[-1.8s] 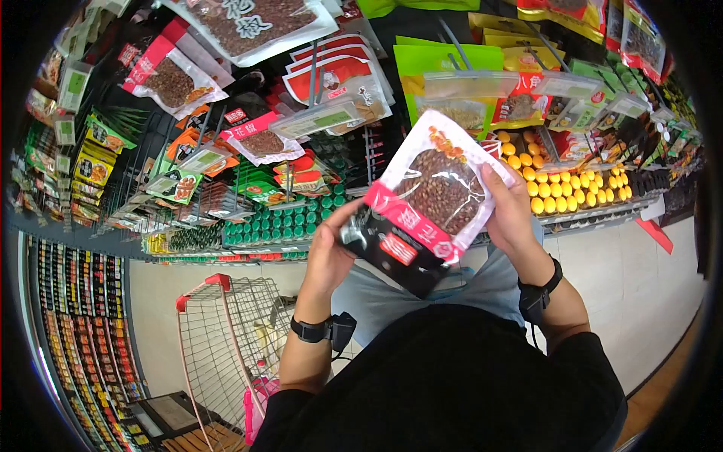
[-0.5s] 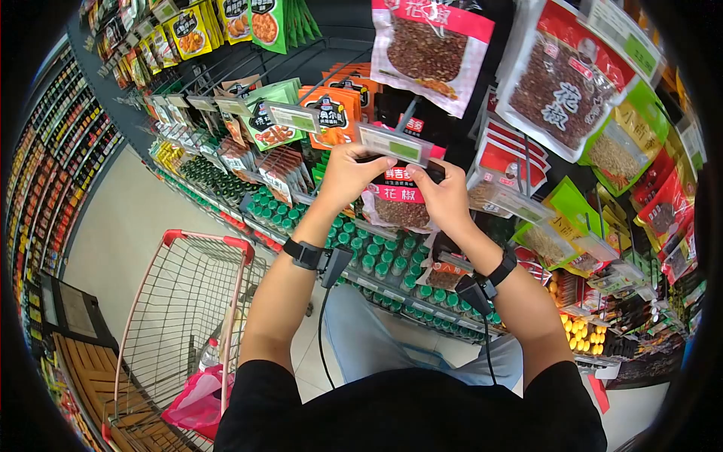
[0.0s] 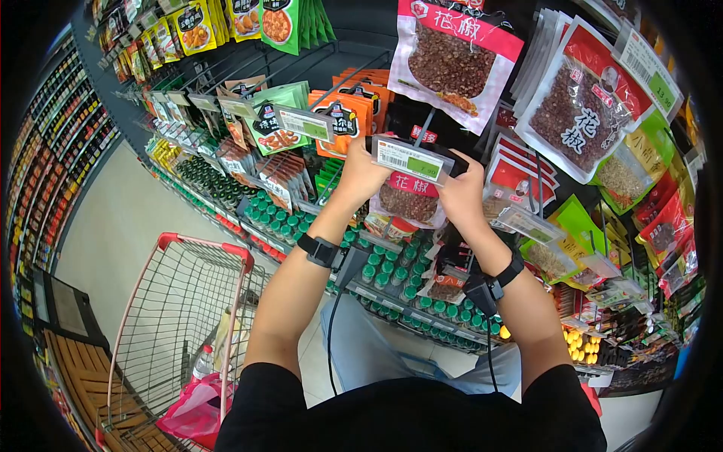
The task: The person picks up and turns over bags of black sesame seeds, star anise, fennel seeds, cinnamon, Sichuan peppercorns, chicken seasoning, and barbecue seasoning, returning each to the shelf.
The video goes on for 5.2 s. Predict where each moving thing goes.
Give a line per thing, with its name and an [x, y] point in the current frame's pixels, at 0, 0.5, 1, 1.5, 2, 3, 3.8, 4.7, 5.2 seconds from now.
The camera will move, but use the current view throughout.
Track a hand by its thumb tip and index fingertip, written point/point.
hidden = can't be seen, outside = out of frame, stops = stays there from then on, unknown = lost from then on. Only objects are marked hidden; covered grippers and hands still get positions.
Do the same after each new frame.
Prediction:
orange chicken seasoning packet: [339, 125] [339, 125] [338, 121] [331, 133] [328, 214] [518, 321] [475, 282] [369, 310] [310, 254]
wire shopping cart with red trim: [181, 339] [181, 339] [181, 339] [181, 339] [181, 339] [181, 339] [181, 339] [163, 324] [149, 296]
left hand: [403, 157]/[400, 150] [404, 153]/[399, 150] [366, 137]/[345, 132] [328, 149]/[323, 150] [312, 224]/[310, 225] [529, 374]/[532, 354] [478, 299]/[483, 285] [176, 269]/[172, 260] [151, 246]/[148, 238]
right hand: [429, 164]/[426, 157] [425, 155]/[428, 158] [458, 210]/[471, 180] [456, 271]/[454, 269] [452, 305]/[451, 290] [542, 389]/[542, 370] [501, 323]/[498, 303] [361, 358]/[359, 341] [305, 275]/[304, 263]

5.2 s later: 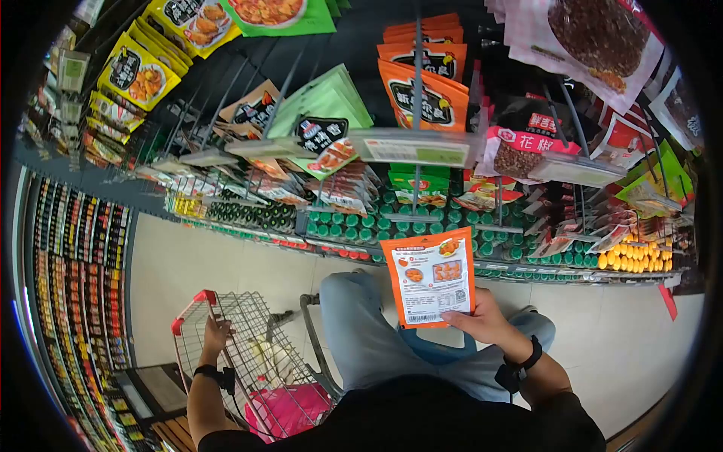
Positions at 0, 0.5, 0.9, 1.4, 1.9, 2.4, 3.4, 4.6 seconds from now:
orange chicken seasoning packet: [430, 278] [358, 303] [364, 294] [369, 273] [384, 265] [394, 310] [397, 305] [395, 317]
wire shopping cart with red trim: [249, 367] [221, 342] [205, 327] [197, 331] [192, 328] [179, 361] stops
left hand: [227, 323]/[219, 315] [196, 298]/[193, 291] [189, 273]/[190, 273] [185, 281]/[189, 284] [186, 282]/[182, 280] [346, 338]/[362, 302] [358, 323]/[366, 289] [361, 354]/[371, 324]
right hand: [447, 316]/[439, 301] [365, 336]/[363, 323] [370, 332]/[368, 317] [373, 315]/[373, 298] [388, 322]/[385, 300] [401, 369]/[398, 345] [409, 376]/[415, 340] [417, 359]/[416, 334]

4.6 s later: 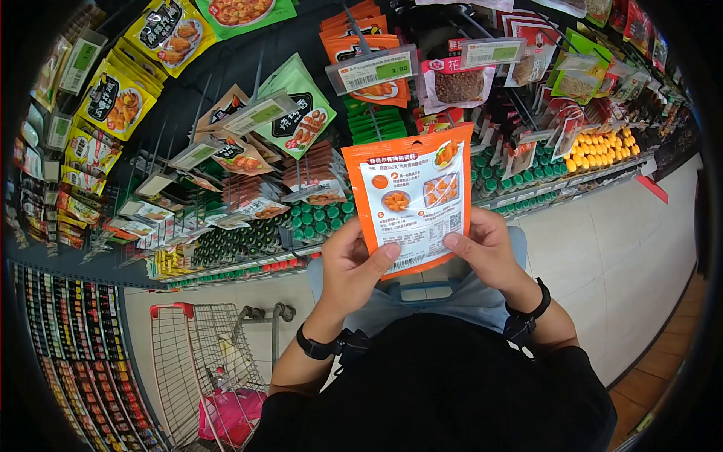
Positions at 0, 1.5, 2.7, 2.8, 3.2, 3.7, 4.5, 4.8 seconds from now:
orange chicken seasoning packet: [411, 201] [409, 204] [418, 210] [418, 210] [413, 207] [409, 208] [400, 217] [400, 215]
left hand: [397, 248]/[393, 216] [395, 241]/[387, 212] [398, 251]/[398, 222] [398, 251]/[398, 222] [396, 243]/[392, 210] [391, 237]/[388, 209] [374, 229]/[383, 217] [368, 224]/[379, 217]
right hand: [448, 238]/[436, 219] [445, 245]/[436, 217] [447, 240]/[438, 218] [447, 241]/[438, 218] [445, 250]/[437, 213] [438, 261]/[432, 222] [433, 266]/[426, 236] [435, 265]/[427, 234]

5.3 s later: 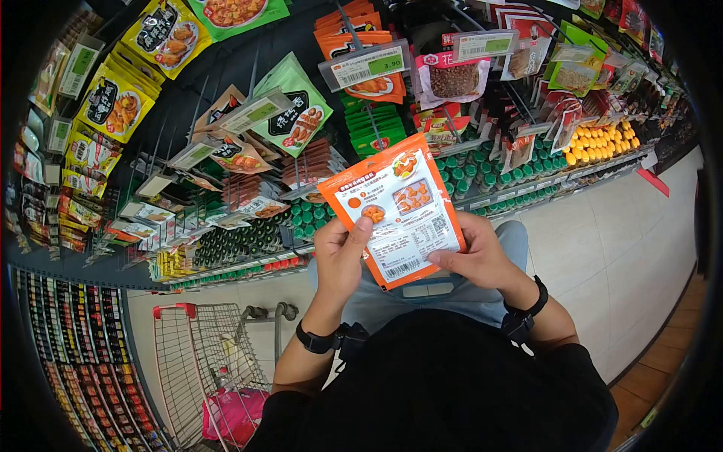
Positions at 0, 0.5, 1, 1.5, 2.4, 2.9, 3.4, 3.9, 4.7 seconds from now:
orange chicken seasoning packet: [395, 210] [393, 208] [389, 214] [389, 214] [376, 174] [376, 139] [348, 182] [340, 244] [328, 228]
orange chicken seasoning packet: [364, 66] [364, 66] [364, 66] [364, 66] [364, 66] [364, 66] [364, 66] [361, 68] [385, 184]
left hand: [365, 218]/[377, 212] [359, 213]/[371, 208] [364, 214]/[371, 214] [365, 212]/[370, 209] [363, 156]/[368, 146] [365, 114]/[368, 111] [337, 165]/[340, 164] [321, 231]/[325, 222] [316, 224]/[320, 214]
right hand: [432, 258]/[423, 227] [432, 261]/[423, 225] [432, 260]/[422, 226] [430, 259]/[420, 225] [400, 240]/[390, 212] [389, 112]/[383, 109] [402, 80]/[405, 50] [383, 76]/[384, 70] [416, 149]/[418, 146]

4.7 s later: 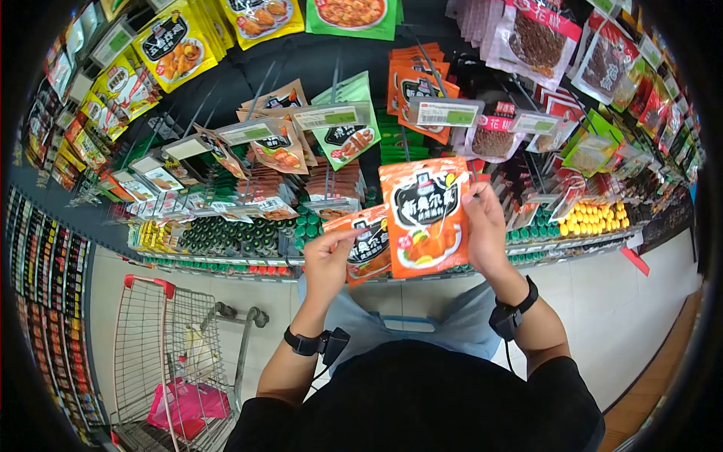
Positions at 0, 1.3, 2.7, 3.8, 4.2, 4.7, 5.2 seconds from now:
orange chicken seasoning packet: [364, 244] [419, 281] [427, 278] [427, 186] hidden hidden hidden
orange chicken seasoning packet: [427, 217] [407, 220] [430, 213] [429, 237] [419, 230] [425, 184] [431, 133]
left hand: [353, 238]/[359, 230] [409, 231]/[407, 214] [429, 255]/[431, 246] [389, 213]/[413, 204] [401, 200]/[404, 194] [419, 154]/[418, 143] [431, 105]/[425, 100]
right hand: [466, 194]/[468, 193] [441, 285]/[446, 268] [455, 257]/[453, 243] [441, 284]/[451, 279] [444, 273]/[459, 219] [442, 158]/[439, 156] [449, 113]/[449, 106]

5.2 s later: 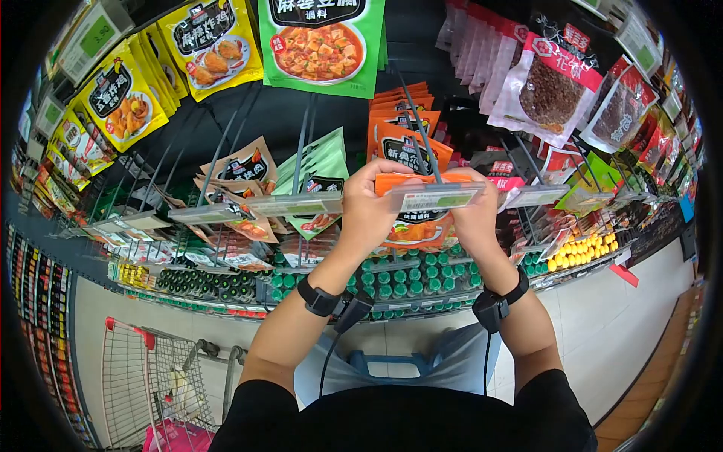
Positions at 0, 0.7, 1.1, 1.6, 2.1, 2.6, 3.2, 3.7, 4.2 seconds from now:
orange chicken seasoning packet: [416, 210] [420, 205] [420, 207] [418, 208] [417, 203] [417, 204] [420, 207] [413, 161] [407, 162]
left hand: [418, 184]/[411, 175] [420, 179]/[407, 171] [424, 188]/[412, 169] [423, 192]/[411, 170] [422, 183]/[413, 164] [420, 183]/[412, 164] [411, 191]/[423, 175] [402, 141]/[392, 124] [299, 234]/[272, 215]
right hand: [439, 189]/[439, 179] [433, 184]/[439, 176] [432, 188]/[440, 180] [432, 183]/[439, 174] [432, 176]/[438, 169] [429, 177]/[434, 173] [431, 172]/[437, 172] [439, 176]/[453, 144] [351, 220]/[365, 179]

